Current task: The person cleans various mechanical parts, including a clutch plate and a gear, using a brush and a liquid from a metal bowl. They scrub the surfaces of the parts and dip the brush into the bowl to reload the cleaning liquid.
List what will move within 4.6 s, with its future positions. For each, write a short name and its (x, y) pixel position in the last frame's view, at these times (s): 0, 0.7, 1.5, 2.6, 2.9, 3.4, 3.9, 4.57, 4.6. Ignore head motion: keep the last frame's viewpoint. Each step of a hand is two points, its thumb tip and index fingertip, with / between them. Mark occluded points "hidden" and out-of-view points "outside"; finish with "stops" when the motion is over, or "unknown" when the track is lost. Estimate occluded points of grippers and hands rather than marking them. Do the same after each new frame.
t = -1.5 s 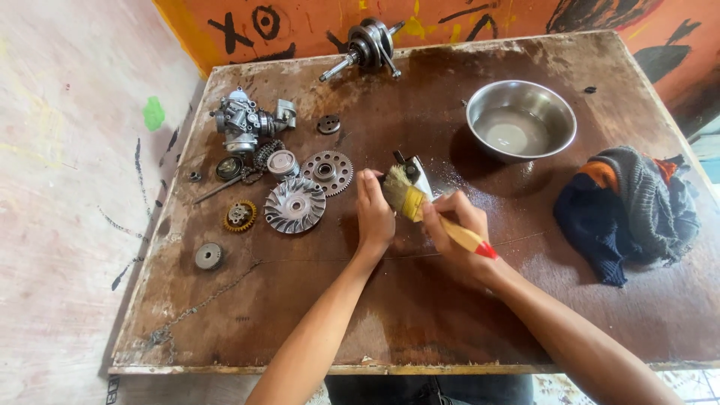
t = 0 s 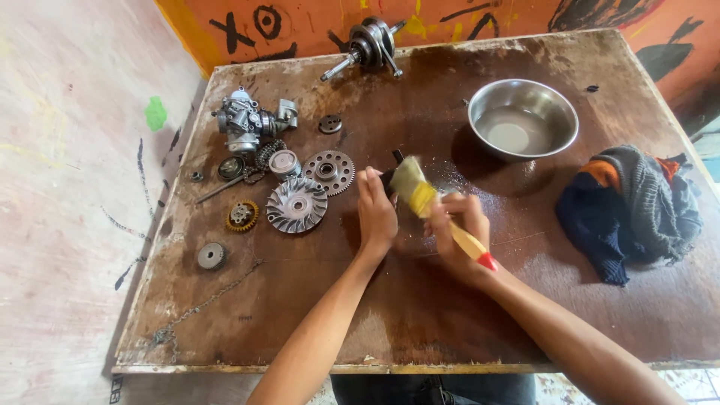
wooden paintbrush with yellow ferrule and red tip: (436, 213) (431, 209) (443, 202) (437, 200) (427, 218) (429, 213) (427, 216) (448, 198) (442, 199)

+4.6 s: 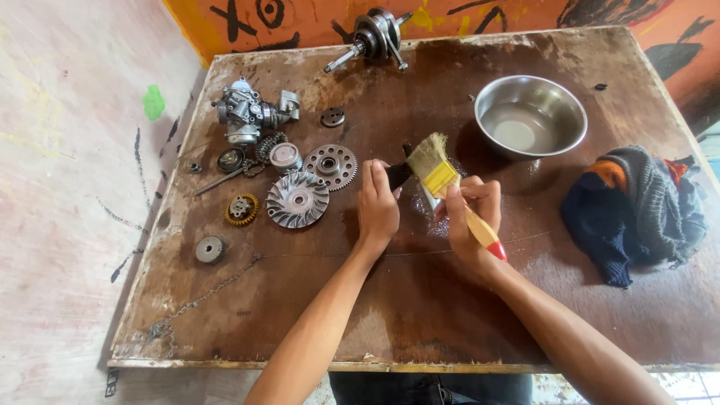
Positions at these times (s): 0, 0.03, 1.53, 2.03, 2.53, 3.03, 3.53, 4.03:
wooden paintbrush with yellow ferrule and red tip: (454, 195) (449, 195) (453, 204) (452, 199) (461, 193) (460, 202) (558, 121) (540, 121)
black pump part with white filter: (405, 172) (403, 172) (404, 175) (403, 172) (400, 166) (385, 166) (393, 170) (395, 171)
left hand: (376, 164)/(388, 171) (376, 164)/(390, 171) (375, 166)/(388, 171) (371, 166)/(387, 174) (363, 162)/(380, 167) (350, 163)/(369, 169) (360, 162)/(373, 170) (362, 162)/(374, 172)
right hand: (442, 198)/(453, 199) (445, 197)/(456, 198) (441, 195)/(453, 196) (437, 198)/(450, 197) (448, 192)/(461, 193) (461, 192)/(474, 194) (553, 105)/(565, 113) (537, 103)/(547, 112)

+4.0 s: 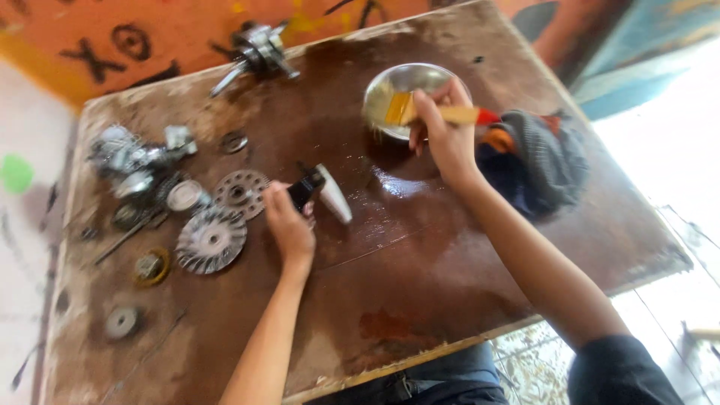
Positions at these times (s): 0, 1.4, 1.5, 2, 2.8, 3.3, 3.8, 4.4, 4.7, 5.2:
wooden paintbrush with yellow ferrule and red tip: (428, 111) (355, 202) (345, 224) (347, 224) (394, 177) (386, 178) (382, 189) (369, 198) (369, 202) (366, 209)
right hand: (420, 95)/(431, 101) (349, 200)/(359, 203) (332, 220)/(346, 222) (337, 222)/(352, 226) (386, 171)/(396, 177) (369, 170)/(387, 179) (359, 187)/(380, 194) (351, 206)/(377, 203) (343, 208)/(364, 208) (342, 207)/(364, 211)

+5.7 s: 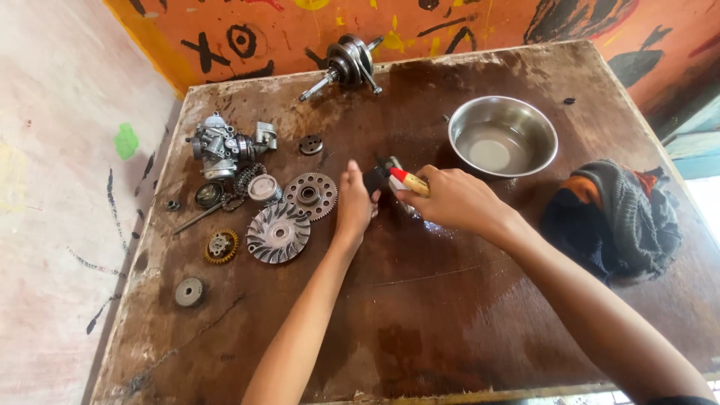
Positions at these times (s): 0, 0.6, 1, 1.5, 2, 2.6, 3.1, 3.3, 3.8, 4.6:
wooden paintbrush with yellow ferrule and red tip: (422, 191) (415, 158) (416, 150) (368, 143) (318, 172) (359, 152) (489, 128) (525, 125) (443, 177) (414, 195)
black pump part with white filter: (381, 178) (390, 118) (395, 115) stops
round silver finned pulley plate: (279, 233) (279, 233) (279, 233) (279, 233) (280, 219) (297, 201) (352, 186) (371, 189) (373, 193) (367, 191)
left hand: (348, 162)/(364, 178) (376, 102)/(366, 122) (385, 112)/(378, 123) (334, 152)/(333, 155) (280, 220)/(250, 202) (286, 192)/(275, 168) (318, 169)/(359, 157) (324, 169)/(377, 158) (340, 173)/(376, 154) (334, 175)/(371, 164)
right hand: (398, 196)/(424, 185) (406, 141)/(418, 140) (405, 137)/(427, 120) (346, 117)/(367, 133) (300, 152)/(317, 176) (372, 126)/(358, 145) (480, 112)/(490, 125) (513, 119)/(545, 117) (443, 165)/(450, 174) (414, 192)/(422, 198)

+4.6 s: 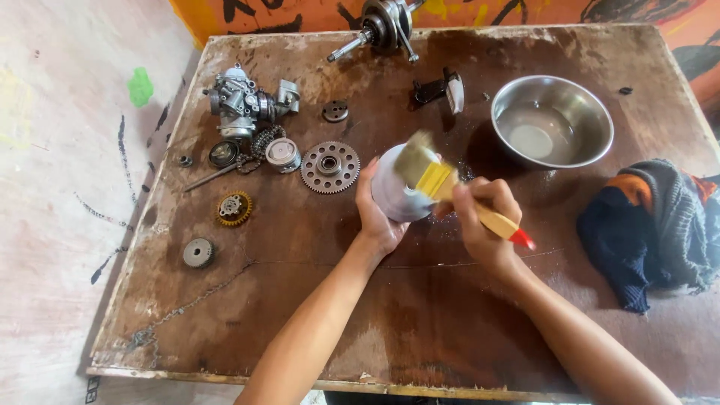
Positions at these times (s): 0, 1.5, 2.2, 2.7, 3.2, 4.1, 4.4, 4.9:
wooden paintbrush with yellow ferrule and red tip: (459, 194) (474, 212) (458, 208) (458, 205) (465, 221) (452, 212) (458, 207) (460, 210)
left hand: (368, 161)/(408, 152) (354, 160)/(397, 142) (368, 161)/(412, 150) (376, 161)/(411, 154) (349, 159)/(391, 135) (364, 157)/(408, 141) (368, 159)/(409, 146) (372, 161)/(407, 151)
right hand: (460, 190)/(468, 198) (473, 199)/(482, 206) (459, 202)/(472, 205) (462, 200)/(471, 202) (464, 210)/(475, 217) (451, 205)/(460, 206) (460, 204)/(471, 206) (465, 204)/(474, 209)

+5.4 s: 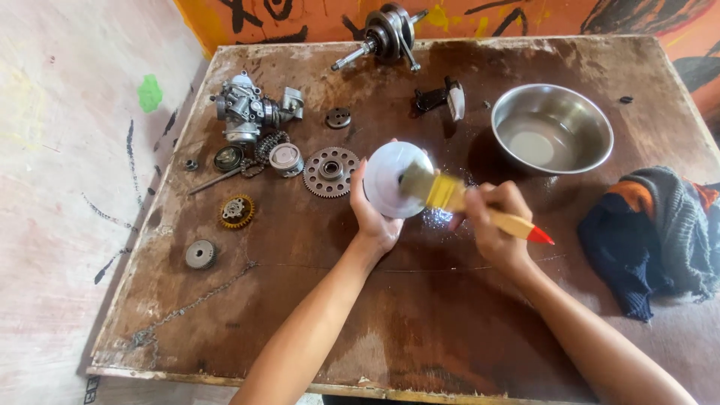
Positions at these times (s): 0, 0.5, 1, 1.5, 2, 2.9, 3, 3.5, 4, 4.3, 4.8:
wooden paintbrush with yellow ferrule and red tip: (470, 204) (479, 187) (477, 190) (473, 190) (464, 200) (460, 205) (477, 187) (466, 195) stops
left hand: (359, 161)/(397, 141) (347, 163)/(383, 137) (356, 164)/(393, 140) (369, 164)/(407, 142) (374, 165)/(412, 147) (359, 163)/(397, 142) (369, 165)/(407, 145) (372, 165)/(414, 146) (348, 164)/(385, 138) (342, 165)/(377, 139) (341, 164)/(378, 139)
right hand: (472, 196)/(481, 202) (480, 183)/(490, 191) (480, 185)/(490, 192) (476, 185)/(487, 190) (468, 193)/(479, 199) (459, 204)/(473, 205) (480, 184)/(492, 188) (471, 190)/(482, 195) stops

